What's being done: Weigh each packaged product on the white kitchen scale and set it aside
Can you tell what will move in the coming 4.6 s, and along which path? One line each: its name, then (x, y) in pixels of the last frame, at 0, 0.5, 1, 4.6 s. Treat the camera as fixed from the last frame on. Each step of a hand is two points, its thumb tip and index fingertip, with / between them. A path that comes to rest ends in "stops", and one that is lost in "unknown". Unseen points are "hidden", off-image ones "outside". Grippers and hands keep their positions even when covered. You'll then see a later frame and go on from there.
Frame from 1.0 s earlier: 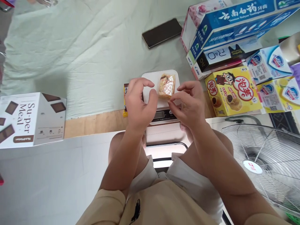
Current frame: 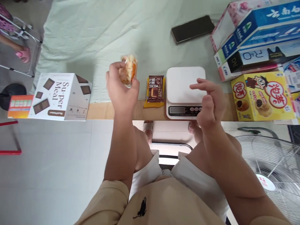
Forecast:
clear-wrapped pastry snack: (128, 69) (140, 94) (140, 92) (157, 81)
yellow cream puff box: (263, 96) (263, 96) (263, 96) (197, 74)
left hand: (136, 82)/(128, 70) (136, 89)/(134, 84) (144, 92)/(138, 81) (199, 104)/(188, 81)
right hand: (206, 96)/(191, 89) (215, 91)/(201, 86) (221, 92)/(208, 88) (209, 102)/(220, 80)

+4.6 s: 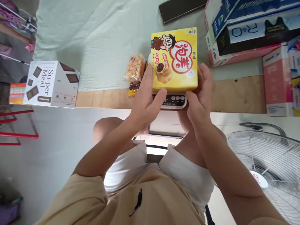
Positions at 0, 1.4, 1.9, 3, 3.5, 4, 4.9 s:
yellow cream puff box: (174, 60) (91, 63) (105, 84) (110, 79) stops
yellow Safeguard soap box: hidden outside outside outside outside (273, 99) (157, 74)
left hand: (165, 92)/(162, 68) (72, 132)/(85, 106) (90, 96)/(91, 100) (194, 129)/(195, 125) outside (251, 156)/(255, 112) (149, 108)/(153, 91)
right hand: (187, 91)/(198, 66) (117, 124)/(126, 89) (112, 111)/(122, 88) (221, 133)/(237, 124) (293, 107)/outside (234, 116)/(260, 107) (188, 103)/(195, 92)

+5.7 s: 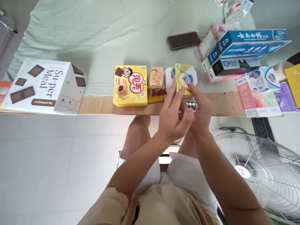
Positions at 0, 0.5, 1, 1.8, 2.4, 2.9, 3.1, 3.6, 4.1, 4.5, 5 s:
yellow Safeguard soap box: (185, 79) (117, 80) (128, 85) (149, 60) (152, 62) stops
blue and white Safeguard soap box: (264, 79) (264, 79) (264, 79) (264, 79) (264, 79) (264, 79) (263, 75) (228, 86) (185, 81) (183, 80) (157, 51)
left hand: (188, 110)/(187, 87) (107, 99)/(119, 89) (134, 100)/(127, 85) (146, 66)/(144, 64) (161, 46)/(162, 39) unknown
right hand: (181, 101)/(185, 85) (122, 107)/(122, 84) (136, 114)/(129, 95) (182, 82)/(180, 66) (211, 97)/(216, 83) (256, 98)/(272, 89) (252, 85)/(267, 79) (220, 102)/(230, 91) (201, 100)/(206, 88) (185, 93)/(186, 81) (164, 66)/(158, 53)

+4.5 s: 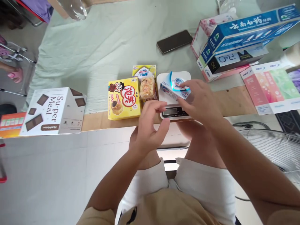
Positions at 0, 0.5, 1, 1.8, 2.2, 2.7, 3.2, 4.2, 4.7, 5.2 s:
blue and white Safeguard soap box: (175, 86) (145, 62) (143, 66) (140, 65) stops
tall pink and white box: (262, 89) (262, 89) (262, 89) (262, 89) (262, 89) (262, 89) (262, 93) (179, 84) stops
left hand: (167, 119)/(168, 107) (130, 69)/(128, 63) (130, 70)/(131, 73) (134, 70)/(125, 55) (274, 124)/(268, 111) outside/(276, 104) (277, 132)/(263, 117) (186, 126)/(176, 103) (162, 116)/(151, 126) (164, 115)/(153, 123)
right hand: (179, 99)/(180, 87) (155, 74)/(146, 62) (151, 62)/(157, 69) (212, 104)/(204, 97) (274, 118)/(295, 108) (266, 111)/(268, 102) (268, 115)/(266, 116) (198, 104)/(192, 97) (212, 98)/(219, 116) (198, 100)/(208, 114)

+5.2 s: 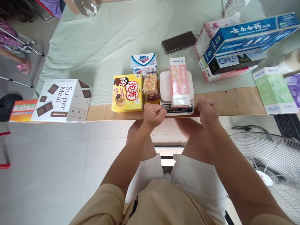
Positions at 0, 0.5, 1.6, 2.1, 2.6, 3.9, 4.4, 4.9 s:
tall pink and white box: (180, 82) (180, 82) (145, 84) (127, 90) (126, 90) (132, 86) stops
tall green and white box: (275, 90) (275, 90) (275, 90) (275, 90) (275, 90) (275, 90) (275, 90) (268, 85)
left hand: (163, 109)/(153, 116) (167, 110)/(156, 117) (104, 94)/(107, 107) (119, 94)/(122, 90) (109, 92)/(111, 88) unknown

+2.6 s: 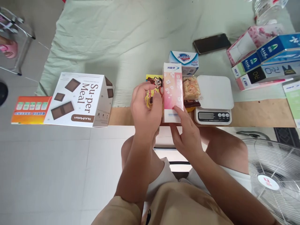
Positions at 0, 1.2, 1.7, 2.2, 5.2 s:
tall green and white box: (294, 103) (294, 103) (294, 103) (299, 98) (146, 96)
right hand: (173, 124)/(172, 108) (210, 141)/(225, 124) (278, 137)/outside (283, 119)/outside (165, 121)/(157, 116)

